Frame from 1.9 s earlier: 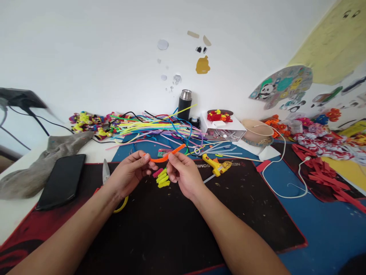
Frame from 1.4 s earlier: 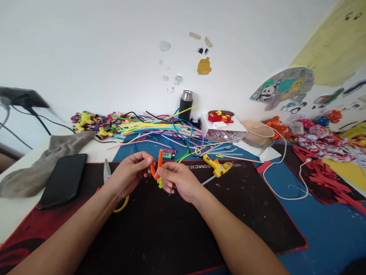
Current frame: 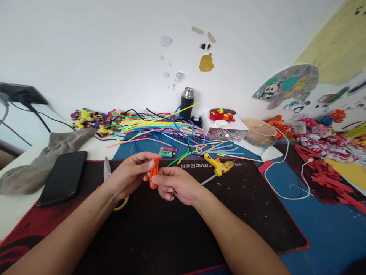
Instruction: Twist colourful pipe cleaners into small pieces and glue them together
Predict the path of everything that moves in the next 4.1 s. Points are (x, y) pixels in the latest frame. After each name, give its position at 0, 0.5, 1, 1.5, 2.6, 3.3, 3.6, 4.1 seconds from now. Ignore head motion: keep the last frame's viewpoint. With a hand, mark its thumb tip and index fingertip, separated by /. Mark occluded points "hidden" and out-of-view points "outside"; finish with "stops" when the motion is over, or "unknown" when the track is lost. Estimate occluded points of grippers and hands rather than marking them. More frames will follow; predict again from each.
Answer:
orange pipe cleaner: (154, 173) (154, 172) (155, 164) (156, 165) (154, 162) (154, 162) (154, 163) (157, 165)
left hand: (157, 163)/(160, 156) (156, 160)/(153, 158) (157, 158)/(149, 158) (158, 157)/(149, 158) (153, 156)/(155, 156) (156, 158)/(152, 160) (155, 158)/(152, 159) (157, 159)/(156, 160)
right hand: (150, 178)/(156, 186) (156, 166)/(160, 175) (155, 169)/(155, 168) (154, 171)/(157, 176) (157, 164)/(155, 178) (157, 164)/(154, 176) (158, 162)/(155, 177) (155, 168)/(156, 177)

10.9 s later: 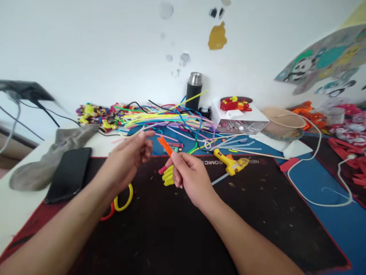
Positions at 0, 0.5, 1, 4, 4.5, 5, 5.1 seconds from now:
orange pipe cleaner: (166, 147) (154, 158) (155, 157) (169, 160) (166, 164) (175, 154) (176, 154)
bunch of short orange pipe cleaner pieces: hidden hidden (139, 149) (154, 168) stops
left hand: (147, 128)/(155, 133) (156, 157)/(161, 157) (151, 153)/(153, 151) unknown
right hand: (171, 149)/(167, 167) (160, 160)/(162, 178) (162, 159)/(162, 169) (164, 159)/(167, 164) (163, 160)/(166, 166) (170, 153)/(174, 158) (169, 154)/(173, 158)

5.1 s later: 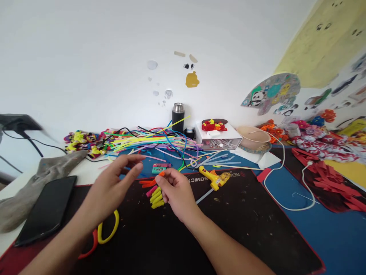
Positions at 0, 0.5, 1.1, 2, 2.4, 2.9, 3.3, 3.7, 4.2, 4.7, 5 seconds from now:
orange pipe cleaner: (161, 174) (154, 175) (152, 178) (150, 181) (147, 188) (148, 186) (149, 186) (150, 187) (155, 182) (153, 185) (152, 186)
left hand: (147, 161)/(146, 160) (150, 181)/(150, 171) (148, 178)/(151, 177) (151, 183)/(152, 182) (150, 191)/(156, 175) (154, 185)/(148, 187) (151, 181)/(148, 185) (154, 177)/(150, 190) (155, 177)/(156, 184) (155, 179)/(151, 185) (157, 180)/(151, 186)
right hand: (155, 175)/(159, 179) (157, 172)/(161, 179) (156, 173)/(159, 180) (149, 182)/(157, 187) (146, 188)/(156, 195) (150, 177)/(156, 190) (148, 185)/(152, 189) (151, 182)/(154, 193) (154, 174)/(160, 188) (152, 178)/(156, 192) (153, 181)/(157, 194)

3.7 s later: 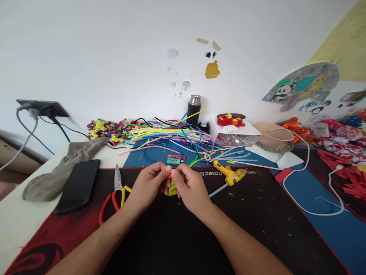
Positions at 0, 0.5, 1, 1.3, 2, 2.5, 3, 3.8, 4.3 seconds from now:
left hand: (175, 166)/(169, 178) (175, 166)/(175, 173) (175, 168)/(170, 173) (177, 169)/(170, 174) (176, 173)/(172, 182) (176, 167)/(164, 185) (176, 166)/(168, 185) (173, 171)/(167, 185) (173, 173)/(166, 185)
right hand: (171, 171)/(173, 182) (174, 164)/(178, 178) (172, 167)/(175, 180) (172, 170)/(175, 182) (175, 166)/(179, 181) (175, 167)/(177, 183) unknown

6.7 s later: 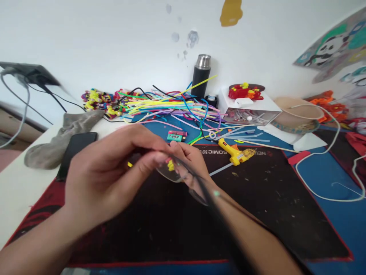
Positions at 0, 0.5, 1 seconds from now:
dark-framed eyeglasses: (186, 177) (127, 147) (119, 150)
left hand: (161, 150)/(159, 157) (121, 140)/(124, 135) (91, 131)/(91, 132)
right hand: (172, 141)/(172, 160) (183, 131)/(184, 153) (184, 130)/(184, 152)

